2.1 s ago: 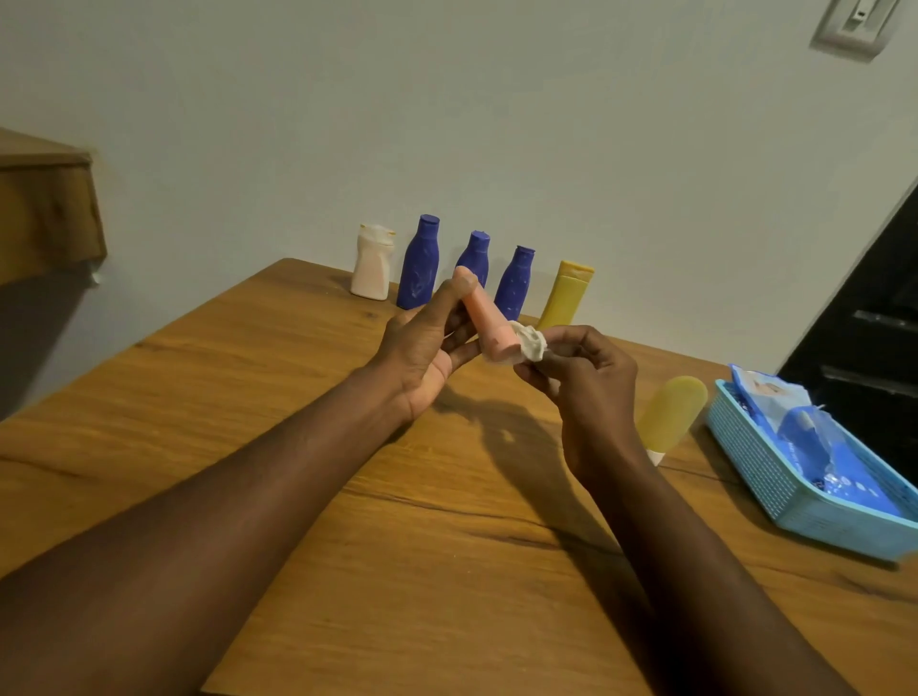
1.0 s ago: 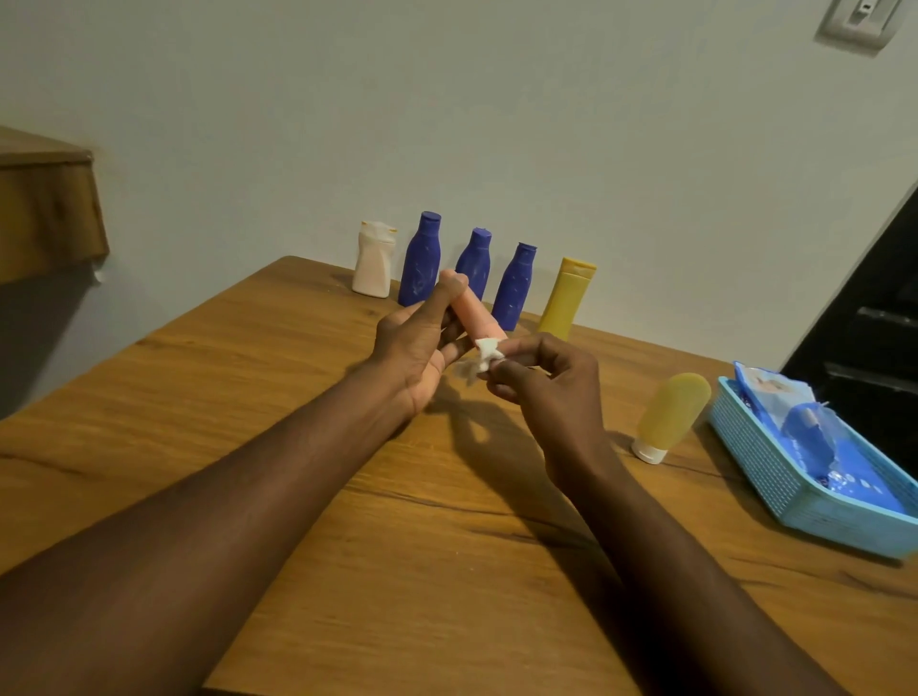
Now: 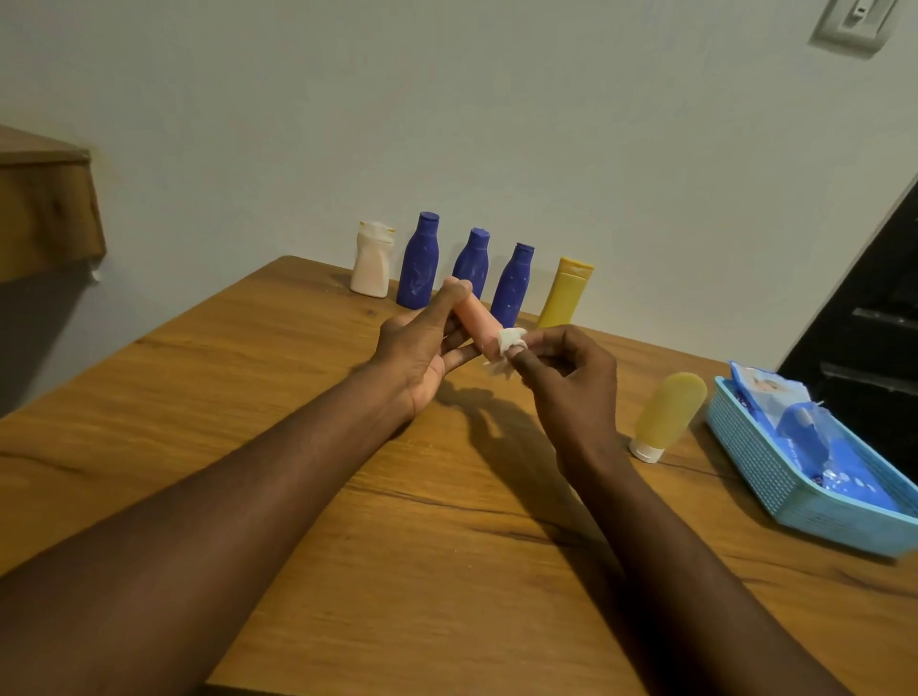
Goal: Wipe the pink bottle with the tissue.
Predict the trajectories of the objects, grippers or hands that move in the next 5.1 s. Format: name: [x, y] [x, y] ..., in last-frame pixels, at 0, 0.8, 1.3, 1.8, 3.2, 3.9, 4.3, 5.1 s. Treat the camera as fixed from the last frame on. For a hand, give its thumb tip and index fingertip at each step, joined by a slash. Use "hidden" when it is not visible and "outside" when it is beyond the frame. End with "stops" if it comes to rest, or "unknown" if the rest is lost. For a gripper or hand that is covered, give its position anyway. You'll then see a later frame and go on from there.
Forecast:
pink squeeze bottle: [479, 321] [488, 335] [492, 323] [494, 331] [497, 357] [481, 349] [471, 343] [473, 342]
white tissue: [508, 344] [498, 353] [510, 372] [521, 336] [522, 349] [496, 359] [500, 367] [489, 368]
left hand: [471, 291]/[454, 302] [492, 302]/[475, 310] [492, 297]/[482, 302] [492, 300]/[483, 309] [506, 329]/[507, 332] [486, 309]/[475, 321] [474, 306]/[458, 322] [479, 310]/[464, 329]
right hand: [514, 344]/[522, 337] [509, 345]/[509, 340] [525, 348]/[510, 340] [530, 336]/[534, 305] [524, 336]/[517, 317] [506, 360]/[491, 346] [499, 362]/[491, 348] [478, 373]/[490, 351]

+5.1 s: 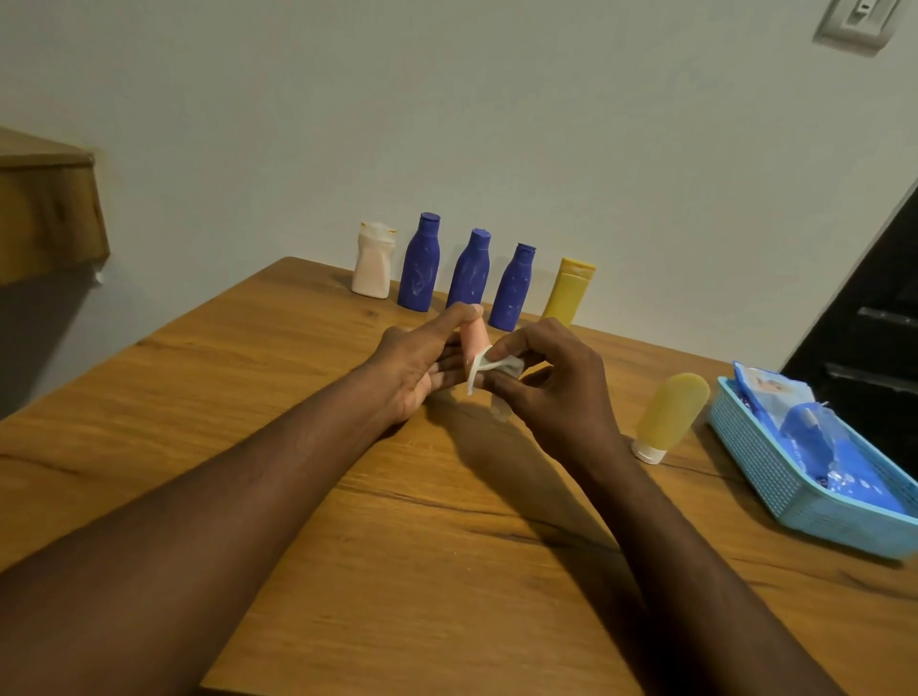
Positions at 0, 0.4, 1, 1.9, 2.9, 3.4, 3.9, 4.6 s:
pink squeeze bottle: [475, 343] [486, 357] [516, 381] [559, 389] [631, 403] stops
white tissue: [491, 369] [508, 361] [542, 342] [599, 317] [712, 299] [674, 312] [675, 311] [681, 307]
left hand: [480, 311]/[465, 330] [498, 324]/[492, 328] [533, 376]/[533, 337] [587, 375]/[555, 338] [656, 391]/[613, 357] [662, 393]/[616, 361] [662, 389]/[616, 357] [640, 403]/[617, 369]
right hand: [479, 374]/[491, 352] [514, 352]/[503, 339] [559, 338]/[536, 323] [620, 302]/[616, 282] [738, 300]/[731, 273] [699, 307]/[688, 287] [703, 307]/[694, 286] [706, 309]/[698, 289]

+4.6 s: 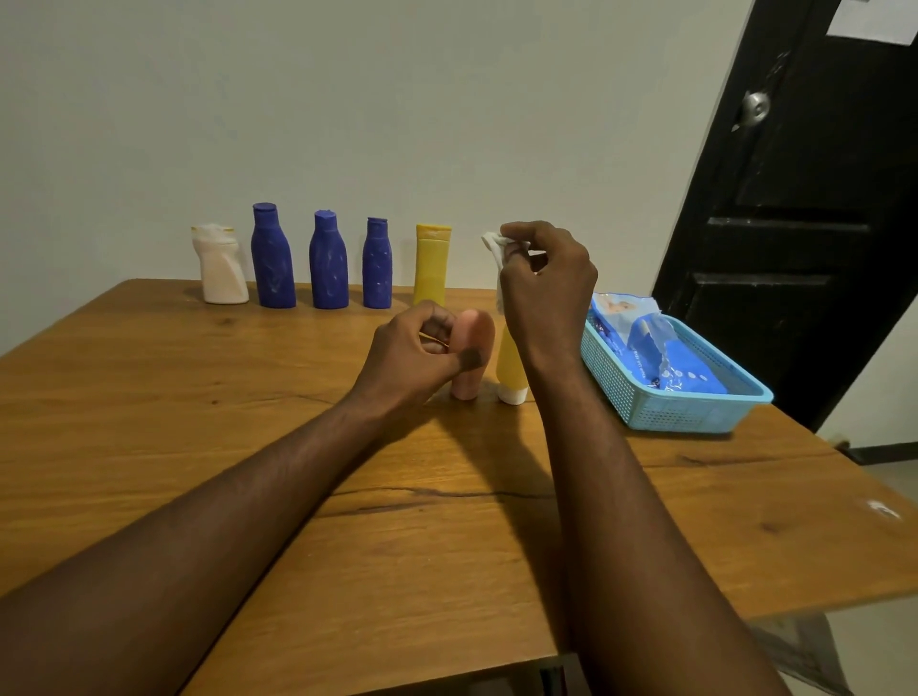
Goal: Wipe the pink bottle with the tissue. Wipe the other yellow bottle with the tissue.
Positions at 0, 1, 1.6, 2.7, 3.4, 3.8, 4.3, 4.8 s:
white tissue: [496, 251] [508, 190] [466, 241] [407, 226] [352, 318] [300, 325] [304, 325] [295, 323]
flat yellow bottle with yellow cap: [430, 264] [430, 264] [430, 266] [352, 294] [335, 368] [337, 354] [330, 357] [332, 365]
left hand: [484, 351]/[461, 323] [442, 268]/[427, 257] [442, 228]/[437, 197] [370, 235]/[365, 193] [344, 367]/[323, 293] [329, 355]/[322, 313] [332, 357]/[323, 312] [331, 364]/[330, 323]
right hand: [516, 248]/[508, 231] [530, 176]/[511, 149] [468, 224]/[464, 221] [427, 213]/[407, 201] [368, 315]/[364, 302] [314, 344]/[308, 314] [312, 346]/[310, 315] [310, 347]/[304, 308]

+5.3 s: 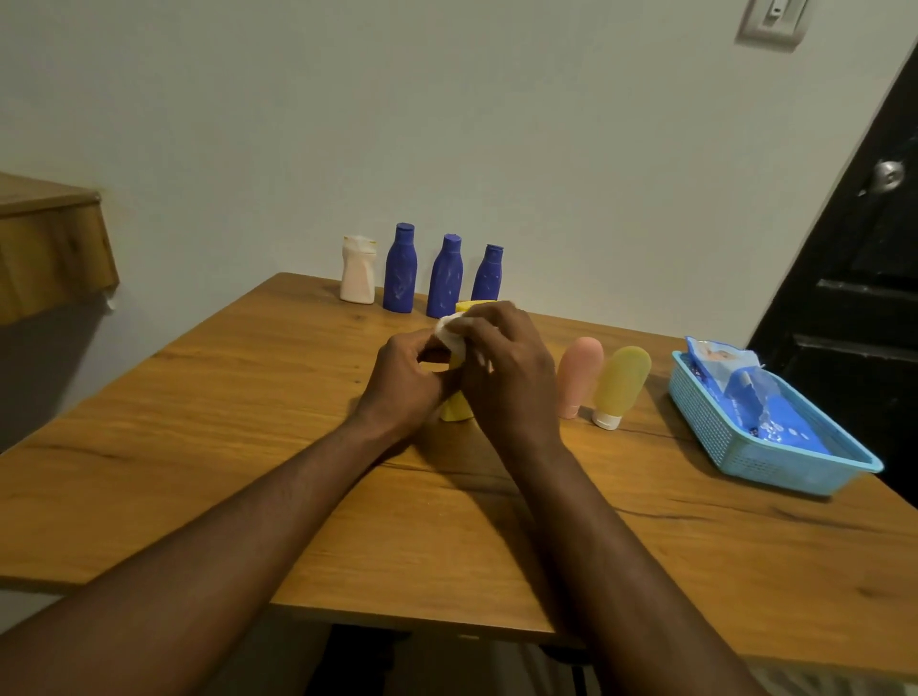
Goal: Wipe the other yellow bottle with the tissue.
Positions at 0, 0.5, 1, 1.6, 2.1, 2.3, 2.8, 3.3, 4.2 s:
white tissue: [450, 336] [451, 331] [484, 332] [507, 333] [502, 323] [492, 346] [480, 354] [482, 343] [491, 336]
right hand: [453, 356]/[457, 328] [453, 353]/[457, 324] [485, 342]/[485, 321] [515, 323]/[507, 317] [505, 319]/[508, 316] [489, 340]/[494, 340] [482, 348]/[493, 344] [491, 339]/[498, 334] [499, 332]/[495, 321]

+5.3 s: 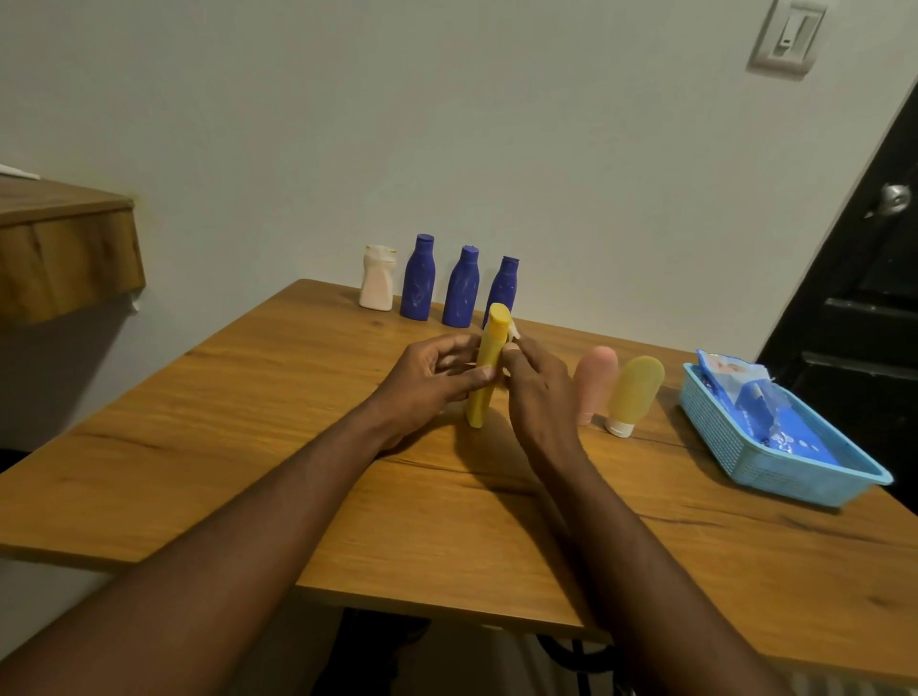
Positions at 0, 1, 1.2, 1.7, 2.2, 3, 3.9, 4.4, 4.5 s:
white tissue: [514, 333] [491, 403] [516, 316] [507, 302] [497, 408] [491, 345] [515, 344] [474, 408] [478, 367]
flat yellow bottle with yellow cap: [488, 364] [488, 362] [488, 364] [487, 365] [489, 365] [469, 352] [485, 361] [471, 351] [472, 353]
left hand: [492, 372]/[494, 337] [493, 369]/[491, 334] [490, 370]/[491, 334] [493, 369]/[495, 332] [494, 371]/[494, 337] [479, 345]/[471, 332] [499, 349]/[488, 339] [482, 346]/[469, 338] [483, 349]/[475, 341]
right hand: [514, 343]/[487, 342] [517, 331]/[487, 381] [517, 323]/[479, 334] [507, 313]/[518, 291] [512, 323]/[457, 361] [481, 337]/[453, 341] [537, 325]/[498, 337] [493, 340]/[459, 355] [499, 330]/[470, 332]

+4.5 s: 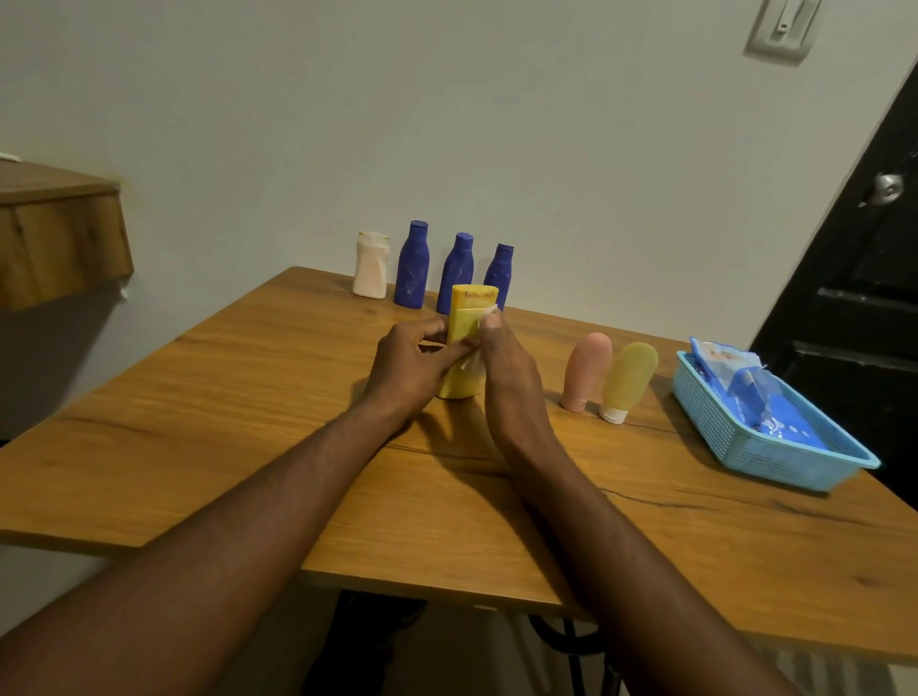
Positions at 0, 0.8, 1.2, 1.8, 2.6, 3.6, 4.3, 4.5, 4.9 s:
white tissue: [472, 352] [482, 326] [508, 318] [496, 316] [483, 394] [474, 353] [472, 366] [476, 355] [469, 353]
flat yellow bottle with yellow cap: [466, 339] [481, 349] [485, 350] [487, 351] [478, 345] stops
left hand: [476, 334]/[469, 327] [481, 346]/[484, 328] [488, 351]/[486, 335] [487, 352]/[490, 336] [480, 347]/[477, 332] [475, 320]/[477, 336] [482, 332]/[480, 334] [491, 349]/[487, 340] [483, 356]/[479, 337]
right hand: [493, 314]/[464, 317] [491, 338]/[490, 319] [516, 324]/[517, 306] [503, 329]/[503, 307] [489, 392]/[478, 386] [483, 351]/[478, 339] [483, 346]/[496, 344] [495, 344]/[504, 347] [491, 361]/[486, 347]

